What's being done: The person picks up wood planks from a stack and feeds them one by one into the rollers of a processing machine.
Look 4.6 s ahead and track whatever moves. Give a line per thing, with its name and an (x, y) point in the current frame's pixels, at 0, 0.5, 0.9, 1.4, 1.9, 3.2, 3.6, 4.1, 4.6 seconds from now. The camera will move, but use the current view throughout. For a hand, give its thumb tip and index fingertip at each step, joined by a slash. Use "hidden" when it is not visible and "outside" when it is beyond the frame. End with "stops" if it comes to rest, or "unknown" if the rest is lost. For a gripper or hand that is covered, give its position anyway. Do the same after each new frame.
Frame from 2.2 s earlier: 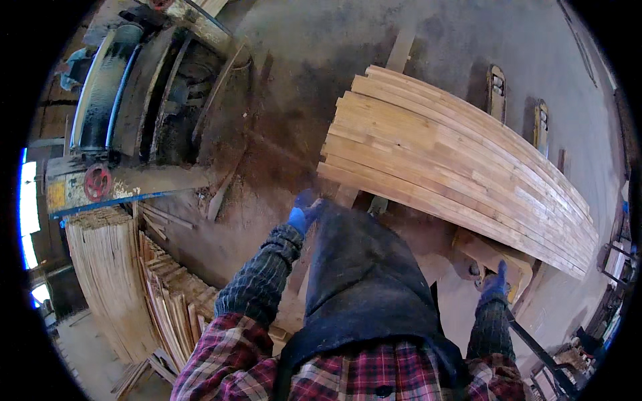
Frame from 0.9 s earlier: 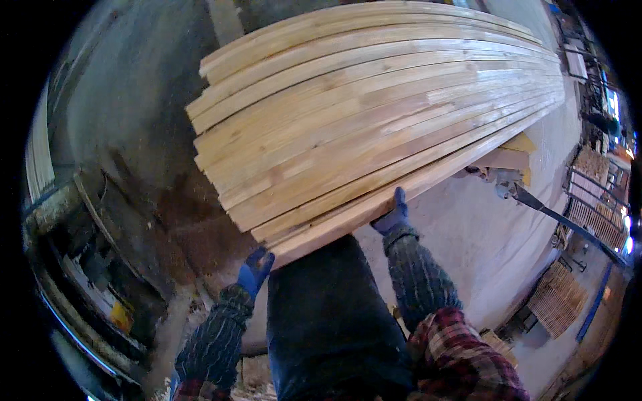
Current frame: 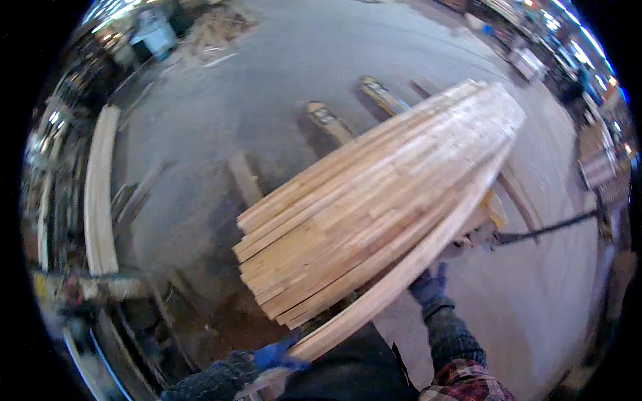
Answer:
bundle of long wood planks: (406, 271) (270, 349) (224, 326) (210, 322) (203, 323) (252, 295) (193, 337) (167, 366) hidden
left hand: (308, 364)/(303, 348) (240, 391)/(225, 358) (213, 361)/(187, 331) (196, 352)/(182, 319) (206, 340)/(187, 309) (183, 361)/(165, 328) (225, 334)/(205, 305) (290, 329)/(284, 315) (284, 315)/(283, 313)
right hand: (442, 264)/(418, 259) (424, 200)/(406, 203) (404, 207)/(387, 197) (297, 285)/(268, 270) (234, 344)/(217, 314) (304, 291)/(278, 249) (241, 329)/(217, 303) (364, 285)/(374, 284) (375, 261)/(374, 267)

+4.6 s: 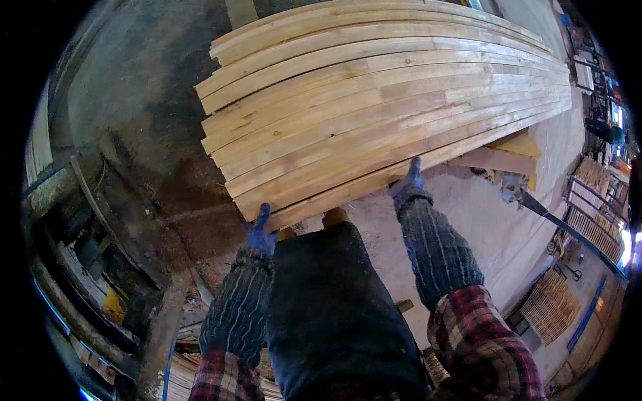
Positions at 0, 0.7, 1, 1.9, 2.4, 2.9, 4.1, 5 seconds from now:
bundle of long wood planks: (426, 160) (474, 185) (467, 191) (171, 264) (138, 259) (131, 254) (145, 263) (91, 301)
left hand: (266, 210)/(263, 204) (435, 228)/(410, 198) (396, 284)/(373, 242) (126, 352)/(94, 321) (102, 334)/(75, 305) (123, 319)/(87, 276) (111, 330)/(75, 298) (120, 318)/(81, 279)
right hand: (418, 156)/(404, 159) (380, 258)/(361, 242) (432, 249)/(416, 227) (547, 174)/(506, 128) (351, 258)/(263, 174) (157, 362)/(143, 333) (294, 274)/(181, 204) (211, 289)/(138, 231)

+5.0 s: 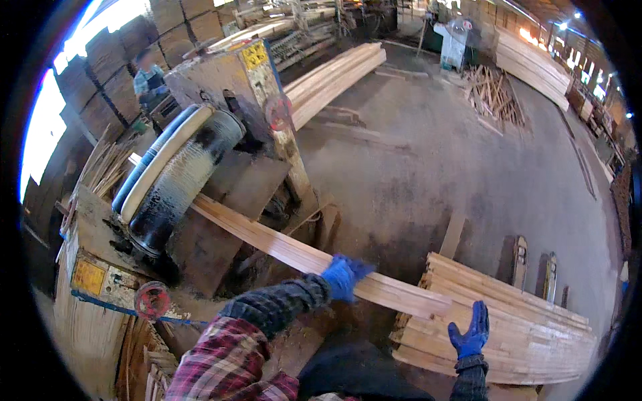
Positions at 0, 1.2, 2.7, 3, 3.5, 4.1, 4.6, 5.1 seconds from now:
bundle of long wood planks: hidden (463, 367) (396, 357) (352, 329) (355, 286) (377, 290) (366, 290) (376, 291)
left hand: (356, 299)/(371, 267) (396, 340)/(391, 338) (327, 343)/(341, 324) (318, 319)/(338, 297) (263, 246)/(275, 225) (354, 301)/(372, 269) (294, 274)/(310, 245) (335, 291)/(353, 266)
right hand: (451, 329)/(477, 304) (453, 362)/(448, 366) (497, 366)/(489, 355) (496, 339)/(486, 333) (480, 326)/(470, 314) (387, 326)/(395, 311) (422, 332)/(438, 297) (375, 307)/(398, 280)

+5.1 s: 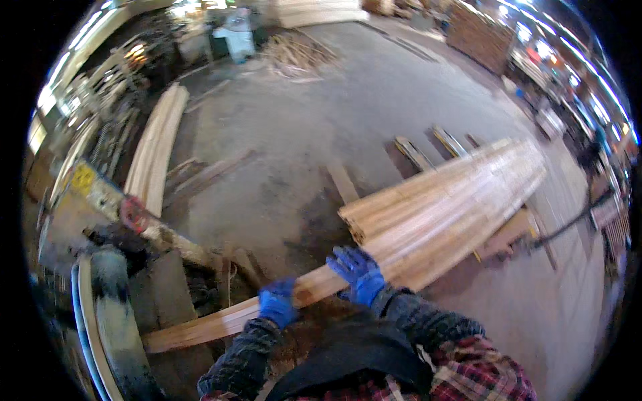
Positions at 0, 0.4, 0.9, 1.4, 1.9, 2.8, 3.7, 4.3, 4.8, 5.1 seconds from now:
bundle of long wood planks: (331, 279) (340, 279) (333, 292) (312, 324) hidden hidden hidden hidden hidden hidden
bundle of long wood planks: hidden hidden hidden (461, 244) (442, 249) (457, 237) (380, 294) (315, 302) (334, 275) (323, 277)
left hand: (304, 309)/(296, 279) (279, 331)/(267, 290) (402, 281)/(409, 239) (386, 266)/(375, 258) (386, 281)/(381, 282) (436, 261)/(424, 258) (318, 342)/(311, 307) (222, 342)/(213, 314) (334, 296)/(320, 261) (310, 304)/(300, 271)
right hand: (343, 290)/(336, 257) (434, 280)/(455, 266) (437, 297)/(450, 290) (438, 280)/(442, 280) (430, 250)/(435, 259) (417, 279)/(409, 277) (470, 225)/(460, 226) (441, 215)/(436, 214) (383, 256)/(379, 251) (364, 290)/(357, 272)

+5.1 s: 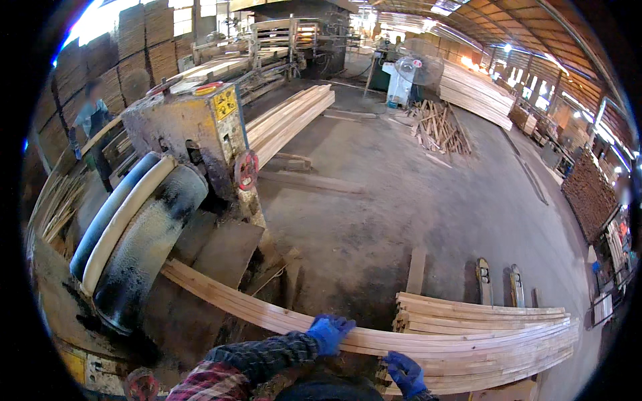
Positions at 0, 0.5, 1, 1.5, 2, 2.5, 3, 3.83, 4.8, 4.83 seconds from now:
bundle of long wood planks: (366, 341) (355, 347) (374, 350) (380, 345) (379, 346) (315, 353) hidden hidden hidden hidden
bundle of long wood planks: hidden hidden hidden hidden hidden (473, 374) (451, 364) (488, 356) (364, 358) (358, 357)
left hand: (336, 352)/(349, 322) (288, 348)/(302, 316) (322, 356)/(335, 328) (300, 353)/(320, 319) (411, 369)/(427, 339) (396, 354)/(391, 344) (393, 362)/(388, 363) (454, 378)/(441, 374) (311, 359)/(331, 333) (307, 357)/(327, 330)
right hand: (388, 370)/(390, 353) (412, 370)/(421, 338) (384, 363)/(389, 333) (421, 360)/(427, 333) (450, 376)/(475, 367) (434, 387)/(440, 389) (435, 364)/(436, 374) (394, 386)/(390, 380) (489, 352)/(483, 347) (489, 352)/(483, 346)

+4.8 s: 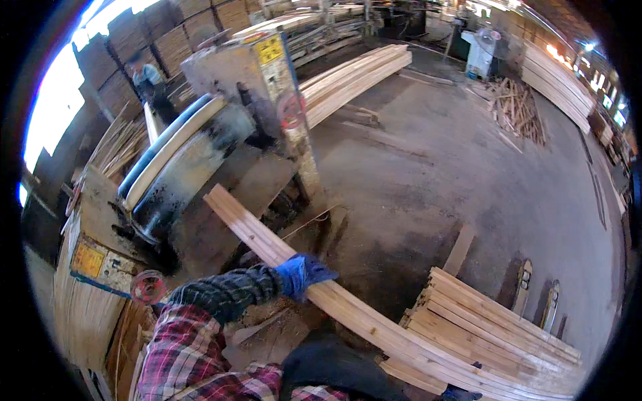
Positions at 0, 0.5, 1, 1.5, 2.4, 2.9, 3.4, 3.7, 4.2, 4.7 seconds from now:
bundle of long wood planks: (351, 313) (338, 279) (365, 301) (349, 297) (366, 301) (384, 310) (373, 309) (373, 309) hidden hidden
bundle of long wood planks: hidden hidden hidden hidden hidden hidden hidden (469, 369) (456, 356) (472, 356)
left hand: (304, 295)/(333, 274) (254, 229)/(265, 212) (341, 306)/(369, 279) (287, 273)/(310, 249) (278, 269)/(301, 243) (379, 326)/(413, 297) (430, 321)/(431, 320) (394, 317)/(390, 315) (410, 330)/(402, 330) (414, 339)/(409, 331)
right hand: (490, 368)/(488, 359) (465, 349)/(468, 335) (382, 335)/(388, 327) (416, 353)/(434, 320) (432, 355)/(456, 325) (397, 338)/(432, 329) (414, 400)/outside (423, 377)/(428, 382) (438, 347)/(434, 357) (435, 357)/(427, 352)

